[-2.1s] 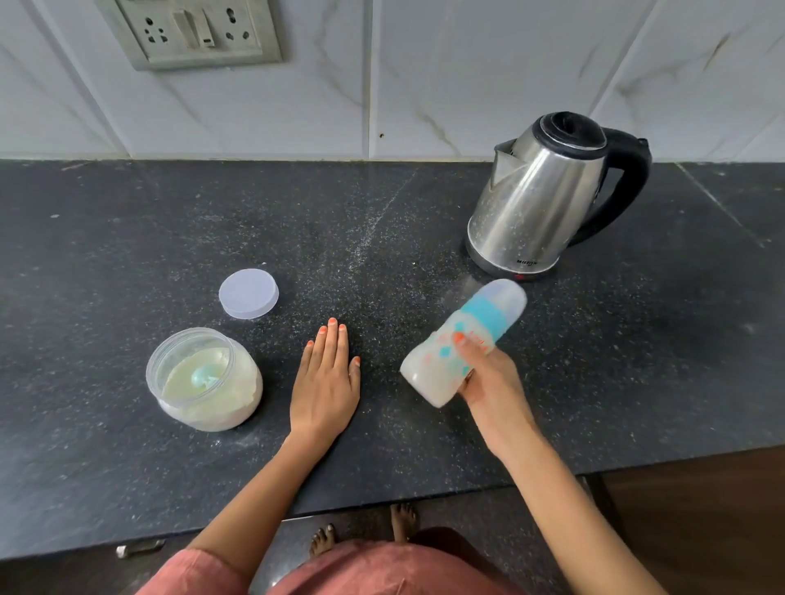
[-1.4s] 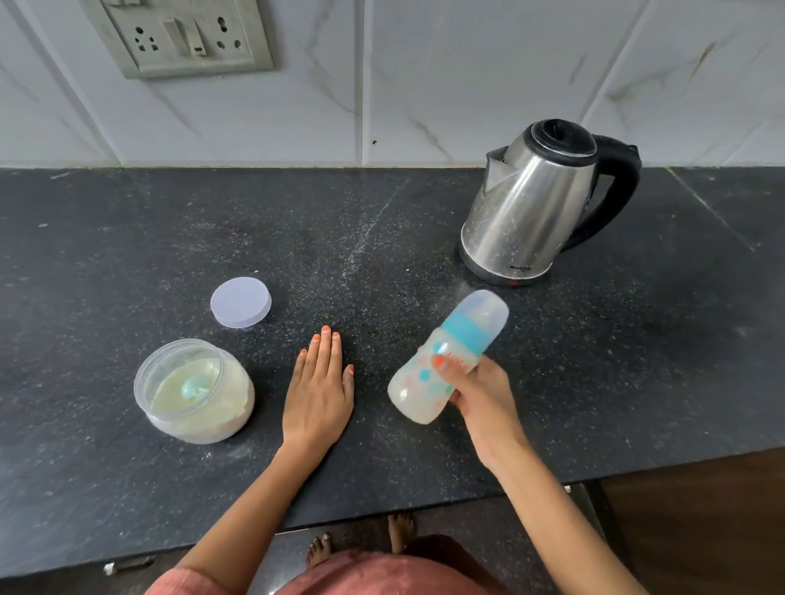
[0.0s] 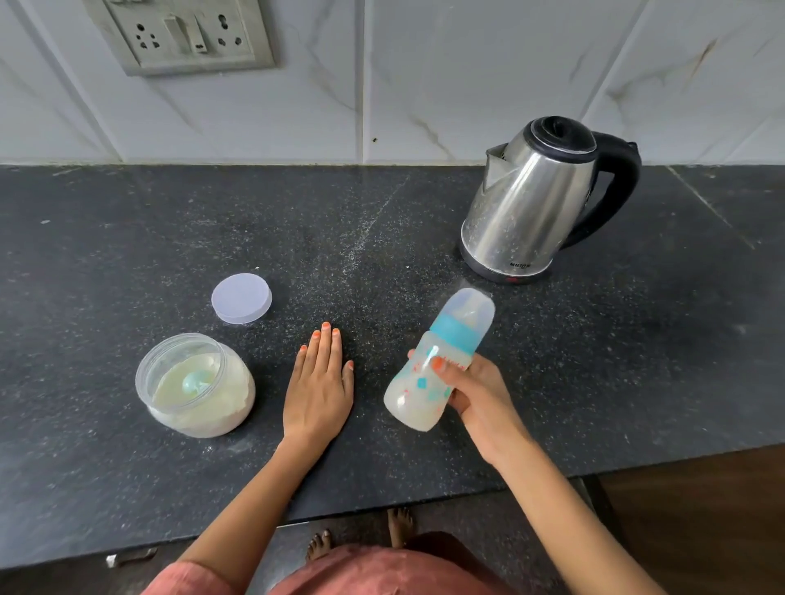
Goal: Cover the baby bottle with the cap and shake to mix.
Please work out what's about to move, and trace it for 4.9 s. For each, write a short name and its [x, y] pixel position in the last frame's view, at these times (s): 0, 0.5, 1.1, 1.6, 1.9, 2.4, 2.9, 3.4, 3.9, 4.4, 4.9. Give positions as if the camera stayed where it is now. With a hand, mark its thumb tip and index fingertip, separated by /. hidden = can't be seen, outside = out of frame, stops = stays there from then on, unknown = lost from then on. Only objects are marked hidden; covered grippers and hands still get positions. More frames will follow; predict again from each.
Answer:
baby bottle with blue collar and clear cap: [439, 359] [510, 327] [485, 333] [467, 339] [508, 328] [466, 337] [476, 324] [482, 325] [467, 337] [479, 334] [462, 338]
right hand: [426, 358]/[425, 343] [506, 311]/[499, 302] [473, 318]/[471, 311] [456, 333]/[456, 320] [497, 316]/[497, 306] [489, 320]/[459, 306] [475, 351]/[462, 312] [473, 331]/[466, 312] [456, 339]/[462, 321] [471, 331]/[473, 318] [453, 337]/[457, 323]

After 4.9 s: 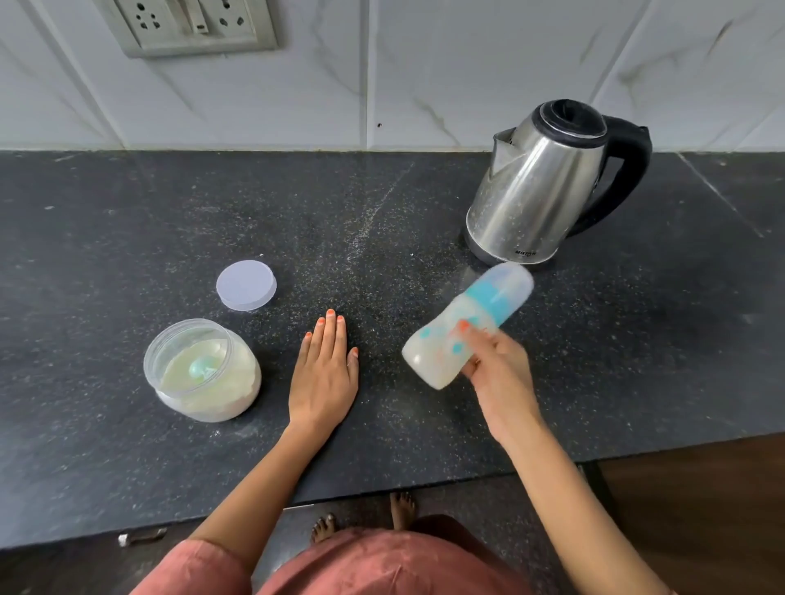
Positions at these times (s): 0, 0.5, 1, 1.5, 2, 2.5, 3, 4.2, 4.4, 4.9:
baby bottle with blue collar and clear cap: [467, 325] [471, 331] [496, 311] [452, 340] [507, 309] [448, 341] [497, 314] [449, 338] [488, 312] [455, 337]
right hand: [459, 324]/[462, 310] [462, 331]/[464, 316] [486, 305]/[489, 294] [445, 342]/[450, 326] [501, 305]/[501, 294] [435, 347]/[439, 329] [493, 305]/[492, 296] [437, 340]/[441, 323] [481, 308]/[484, 296] [443, 339]/[447, 320]

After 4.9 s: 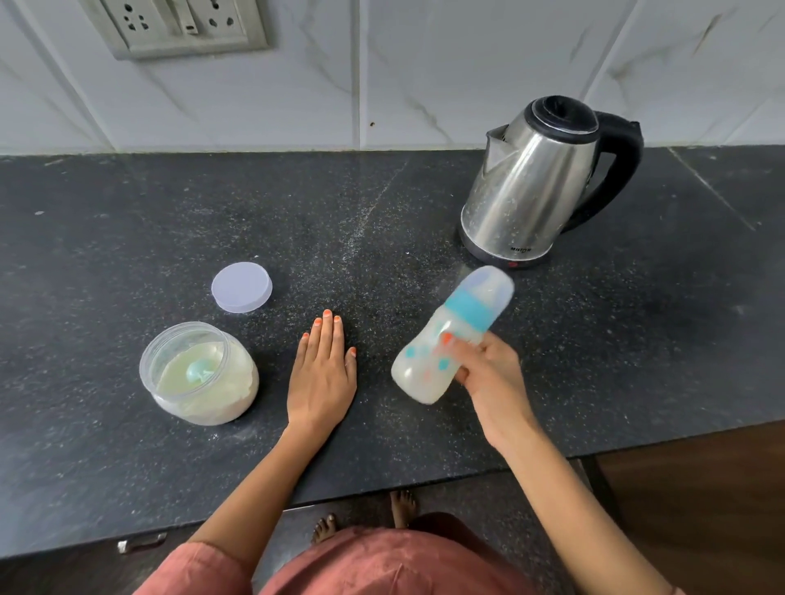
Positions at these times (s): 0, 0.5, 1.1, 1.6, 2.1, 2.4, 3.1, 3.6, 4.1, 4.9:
baby bottle with blue collar and clear cap: [453, 335] [462, 321] [444, 346] [491, 308] [451, 332] [473, 315] [462, 322] [451, 337] [480, 315] [450, 343]
right hand: [440, 336]/[444, 318] [453, 318]/[454, 305] [434, 351]/[435, 333] [485, 303]/[485, 291] [443, 327]/[444, 314] [466, 308]/[465, 298] [454, 317]/[454, 306] [446, 337]/[443, 322] [474, 308]/[472, 295] [441, 345]/[442, 329]

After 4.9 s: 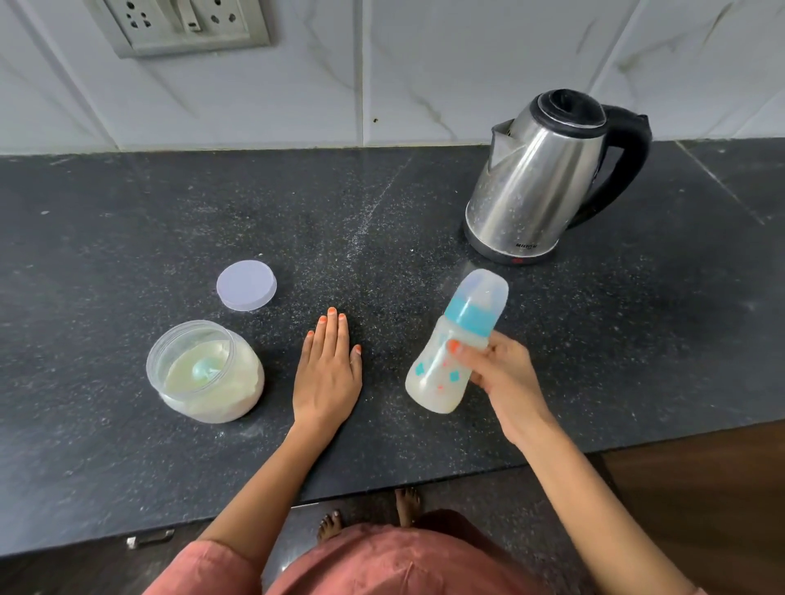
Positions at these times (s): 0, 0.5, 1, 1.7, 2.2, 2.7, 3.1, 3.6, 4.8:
baby bottle with blue collar and clear cap: [456, 341] [489, 312] [472, 322] [479, 310] [478, 313] [494, 293] [496, 298] [439, 339] [479, 298]
right hand: [447, 342]/[448, 326] [489, 301]/[484, 292] [468, 316]/[465, 302] [474, 303]/[470, 292] [497, 285]/[472, 286] [481, 296]/[488, 278] [481, 297]/[490, 283] [424, 348]/[432, 325] [466, 298]/[471, 288]

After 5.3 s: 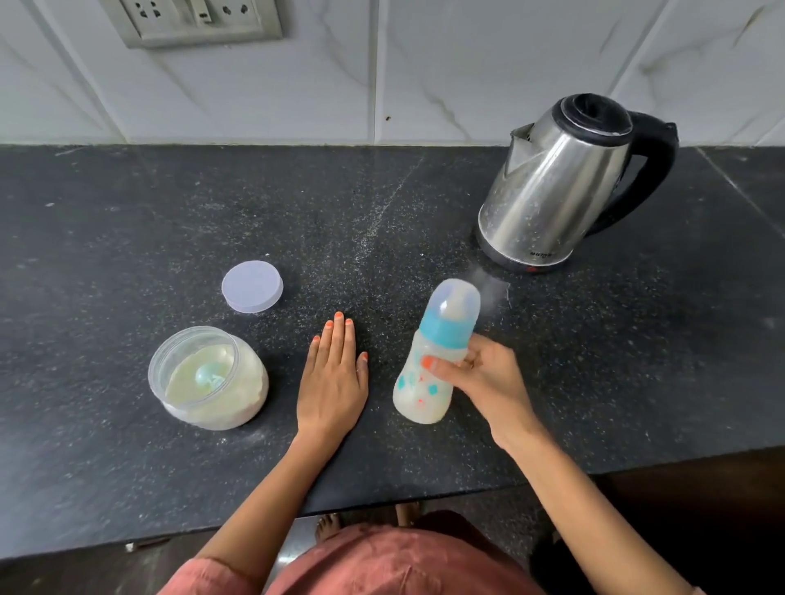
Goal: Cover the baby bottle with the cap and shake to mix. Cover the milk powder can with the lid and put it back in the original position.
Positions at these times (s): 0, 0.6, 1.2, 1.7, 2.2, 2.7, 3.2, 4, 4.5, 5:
baby bottle with blue collar and clear cap: [437, 351] [440, 284] [387, 212] [380, 212] stops
round lavender lid: [253, 286] [253, 286] [253, 286] [253, 286] [253, 286] [253, 286] [251, 284] [188, 362] [184, 366] [183, 366]
left hand: [360, 353]/[342, 326] [360, 348]/[343, 330] [359, 343]/[343, 328] [358, 344]/[343, 330] [359, 348]/[344, 329] [237, 335]/[218, 285] [202, 426]/[189, 327] [209, 421]/[187, 328] stops
right hand: [424, 358]/[432, 338] [425, 301]/[432, 274] [379, 230]/[386, 205] [375, 235]/[379, 206] [387, 269]/[387, 251] [266, 283]/[268, 262] [234, 311]/[245, 262] [172, 404]/[155, 334] [160, 405]/[166, 328] [181, 420]/[144, 316]

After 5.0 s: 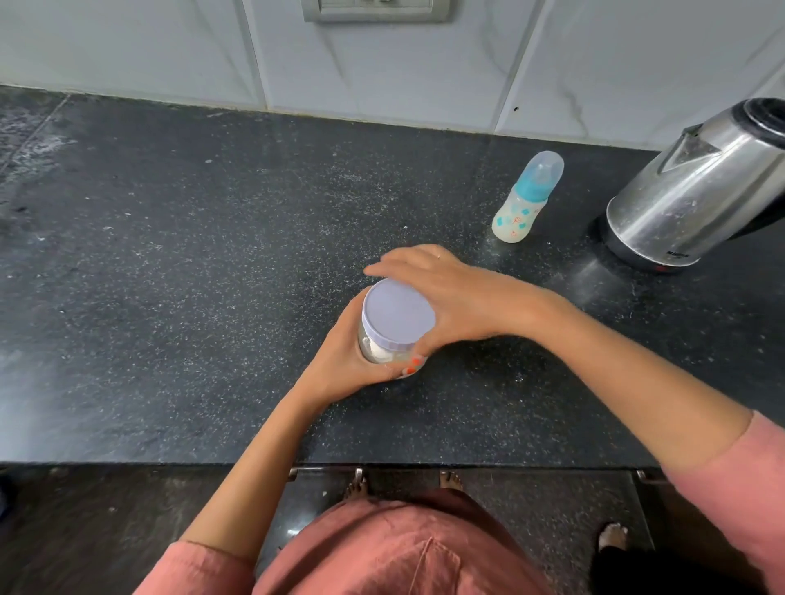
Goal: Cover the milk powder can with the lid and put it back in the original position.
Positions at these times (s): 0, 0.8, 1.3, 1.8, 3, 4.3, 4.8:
right hand: [402, 360]/[364, 265] [381, 349]/[363, 279] [404, 357]/[350, 307] [375, 340]/[367, 275] [396, 343]/[353, 282] [362, 336]/[372, 263] [382, 341]/[371, 269]

